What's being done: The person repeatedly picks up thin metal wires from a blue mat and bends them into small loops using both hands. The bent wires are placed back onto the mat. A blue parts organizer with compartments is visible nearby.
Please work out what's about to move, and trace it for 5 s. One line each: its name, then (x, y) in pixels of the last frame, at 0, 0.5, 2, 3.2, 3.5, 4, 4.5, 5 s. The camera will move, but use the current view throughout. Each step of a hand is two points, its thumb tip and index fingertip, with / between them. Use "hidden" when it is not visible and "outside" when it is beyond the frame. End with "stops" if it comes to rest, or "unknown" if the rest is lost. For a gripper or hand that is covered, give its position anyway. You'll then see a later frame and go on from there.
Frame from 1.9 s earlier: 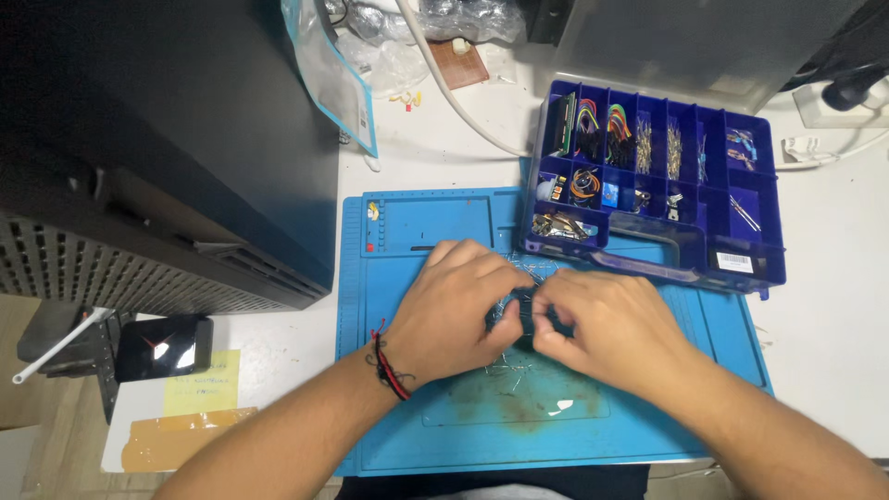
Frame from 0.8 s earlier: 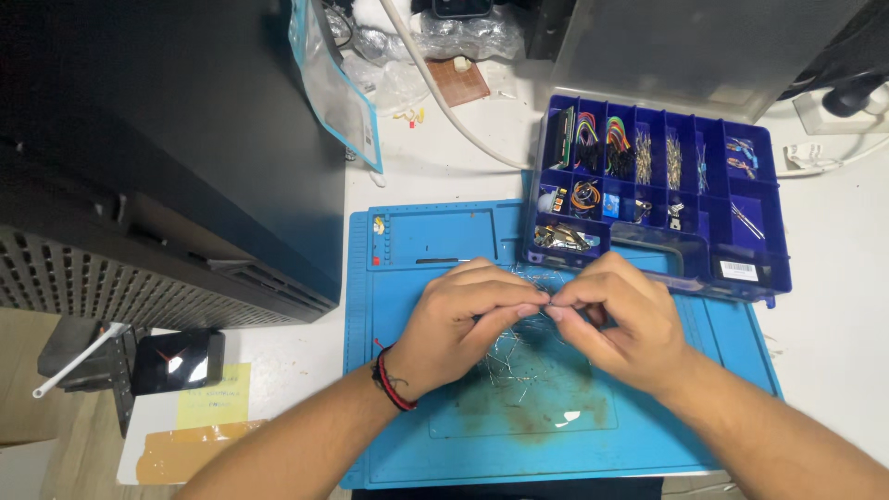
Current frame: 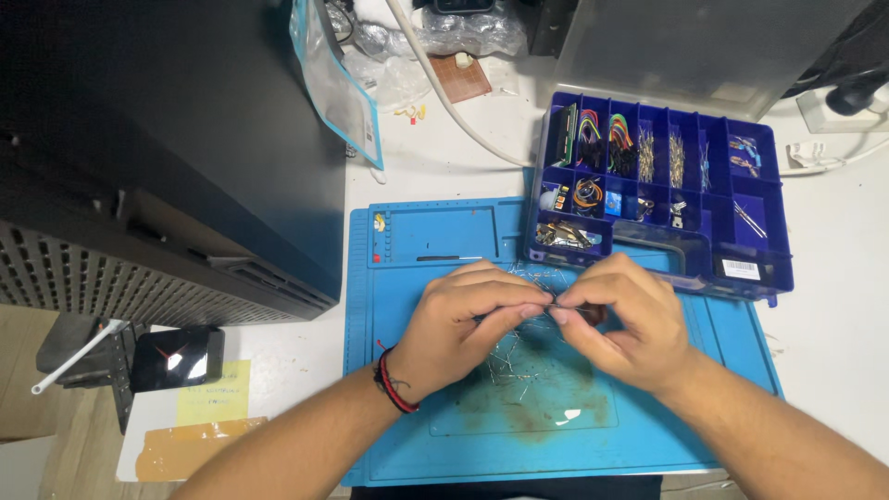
thin wire-lead resistor: (550, 307) (555, 317) (552, 321) (549, 308) (548, 308) (550, 312) (557, 332) (556, 331)
left hand: (536, 305)/(552, 299) (541, 316)/(559, 311) (544, 318)/(555, 312) (539, 309)/(550, 305) (545, 316)/(552, 305) (540, 315)/(549, 311) (548, 337)/(555, 335) (548, 335)/(557, 330)
right hand: (554, 305)/(562, 303) (551, 318)/(562, 317) (548, 323)/(563, 321) (555, 307)/(558, 304) (555, 306)/(556, 306) (552, 311)/(557, 311) (548, 334)/(561, 331) (548, 337)/(562, 331)

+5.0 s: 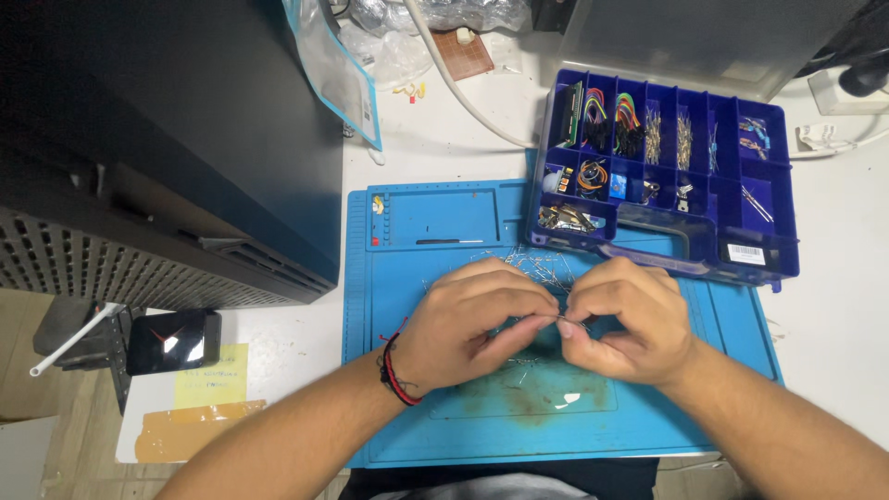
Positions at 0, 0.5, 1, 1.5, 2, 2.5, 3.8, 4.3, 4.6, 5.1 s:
thin wire-lead resistor: (558, 317) (559, 319) (556, 322) (549, 315) (555, 332) (558, 336) (560, 332) (545, 314) (555, 326) (563, 337)
left hand: (551, 320)/(560, 315) (551, 321)/(563, 316) (548, 322)/(556, 323) (539, 312)/(544, 313) (551, 330)/(553, 334) (552, 333)/(555, 337) (557, 332)/(559, 332) (532, 314)/(534, 312) (544, 322)/(548, 320) (554, 334)/(562, 332)
right hand: (550, 322)/(564, 316) (552, 324)/(565, 319) (555, 329)/(566, 323) (592, 329)/(613, 327) (548, 338)/(560, 329) (551, 340)/(567, 340) (558, 332)/(566, 326) (600, 320)/(613, 314) (567, 339)/(584, 326) (564, 343)/(579, 340)

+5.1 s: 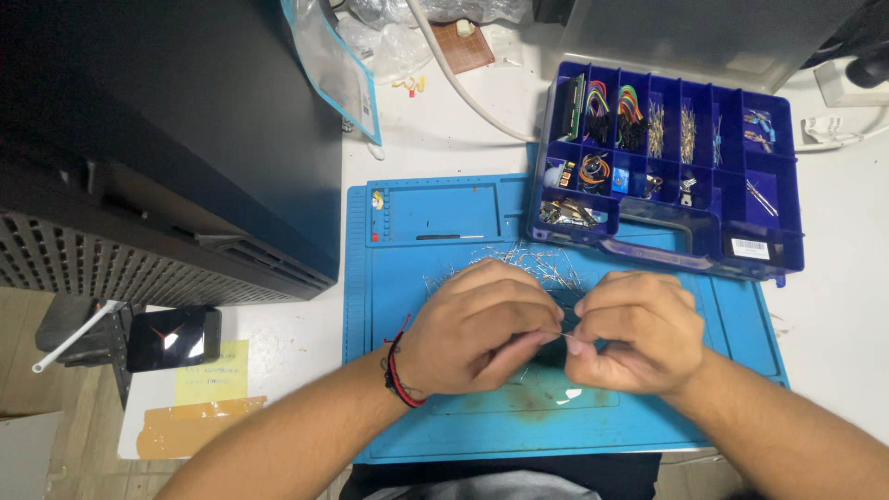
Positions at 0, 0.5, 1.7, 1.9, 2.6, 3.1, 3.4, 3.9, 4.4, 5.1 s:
thin wire-lead resistor: (564, 333) (542, 311) (727, 131) hidden hidden hidden hidden hidden hidden hidden
left hand: (555, 331)/(563, 329) (520, 307)/(534, 311) (531, 284)/(533, 282) (554, 328)/(545, 304) (542, 301)/(541, 296) (530, 305)/(527, 296) (514, 314)/(513, 301) (524, 300)/(514, 283) (524, 301)/(519, 281) (527, 307)/(522, 289)
right hand: (565, 340)/(580, 336) (604, 325)/(619, 322) (738, 139)/(748, 140) (723, 145)/(754, 123) (573, 308)/(569, 295) (587, 295)/(574, 294) (573, 291)/(576, 291) (553, 291)/(564, 291) (567, 303)/(565, 294) (559, 310)/(564, 292)

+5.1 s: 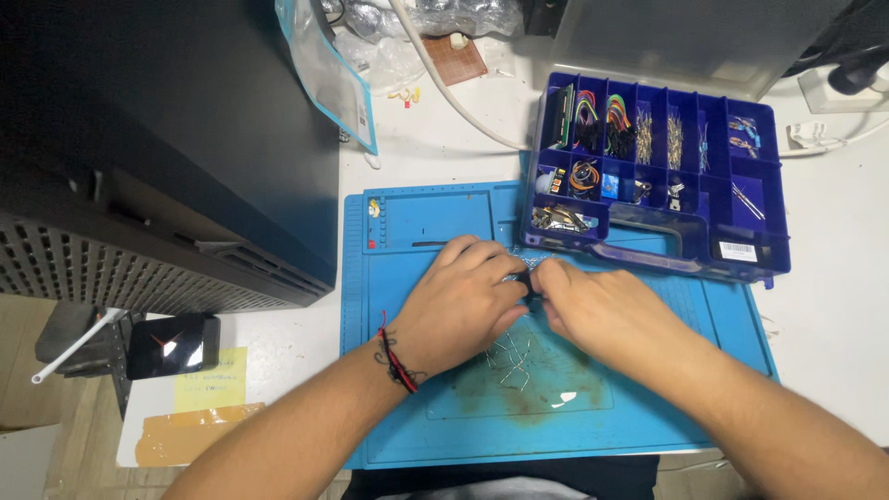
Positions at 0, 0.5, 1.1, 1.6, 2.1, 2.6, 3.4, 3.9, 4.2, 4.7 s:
thin wire-lead resistor: hidden hidden hidden (534, 268) (536, 269) (536, 272) (536, 267) (590, 226) (712, 143) hidden
left hand: (521, 311)/(516, 293) (525, 301)/(519, 298) (527, 287)/(521, 284) (522, 273)/(530, 268) (522, 273)/(528, 269) (526, 276)/(528, 276) (521, 268)/(525, 269) (527, 276)/(528, 273) (531, 282)/(527, 276) (534, 287)/(533, 272)
right hand: (554, 313)/(558, 296) (551, 314)/(558, 297) (545, 299)/(553, 271) (544, 275)/(545, 268) (547, 267)/(547, 264) (544, 276)/(543, 274) (550, 279)/(553, 259) (611, 225)/(612, 223) (726, 141)/(735, 122) (595, 234)/(603, 209)

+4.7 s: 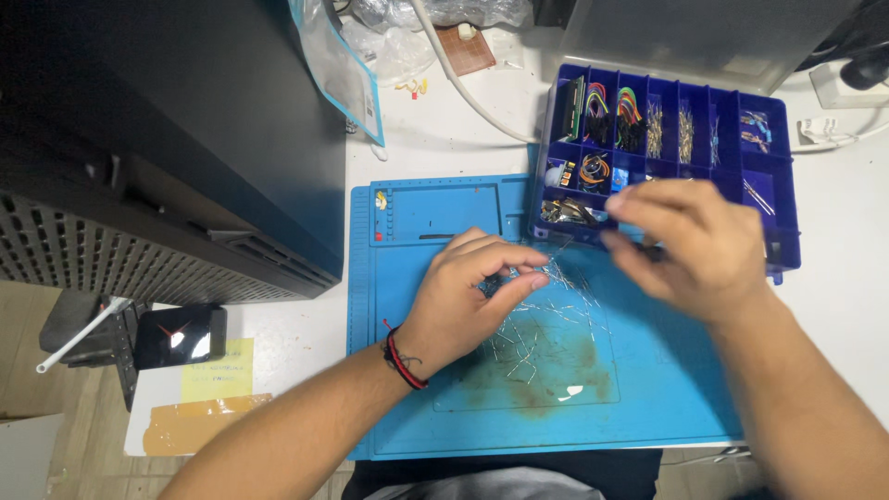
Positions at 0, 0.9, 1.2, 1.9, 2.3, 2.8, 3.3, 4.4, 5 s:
thin wire-lead resistor: (547, 271) (604, 211) (732, 121) hidden hidden hidden hidden hidden hidden
left hand: (544, 281)/(544, 265) (522, 262)/(521, 267) (531, 269)/(530, 274) (539, 302)/(520, 309) (531, 297)/(522, 315) (537, 296)/(535, 297) (549, 285)/(550, 277) (555, 292)/(558, 291) (556, 300)/(558, 292)
right hand: (606, 228)/(615, 202) (611, 206)/(622, 207) (741, 141)/(745, 134) (608, 221)/(612, 220) (617, 219)/(616, 216) (597, 254)/(599, 241) (563, 284)/(566, 284) (558, 299)/(562, 298) (560, 295)/(566, 297)

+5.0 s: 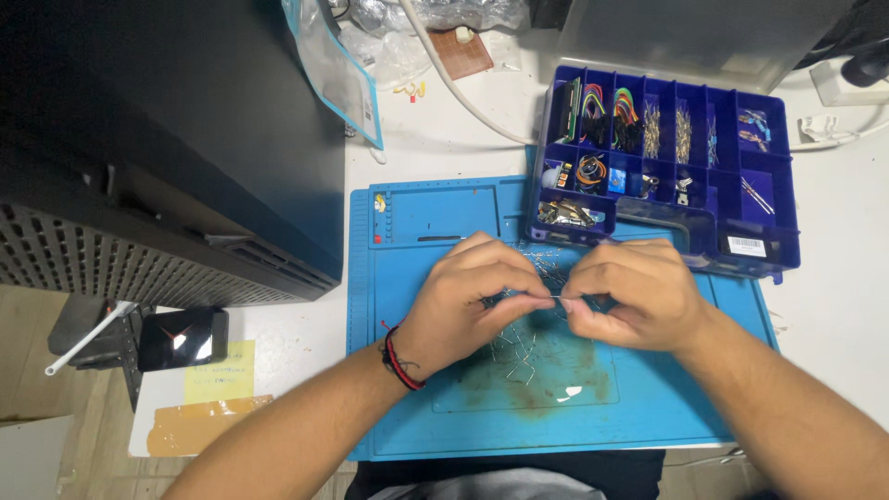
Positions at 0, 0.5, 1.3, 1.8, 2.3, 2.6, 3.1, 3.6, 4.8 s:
left hand: (551, 301)/(552, 293) (553, 305)/(552, 282) (548, 298)/(552, 294) (542, 287)/(542, 282) (545, 296)/(554, 293) (548, 300)/(555, 300) (542, 285)/(551, 277) (536, 282)/(544, 271) (562, 341)/(570, 324)
right hand: (555, 296)/(561, 299) (556, 298)/(562, 299) (554, 295)/(558, 295) (555, 288)/(560, 289) (551, 299)/(559, 299) (548, 303)/(562, 300) (564, 286)/(572, 287) (563, 279)/(567, 282) (606, 335)/(619, 331)

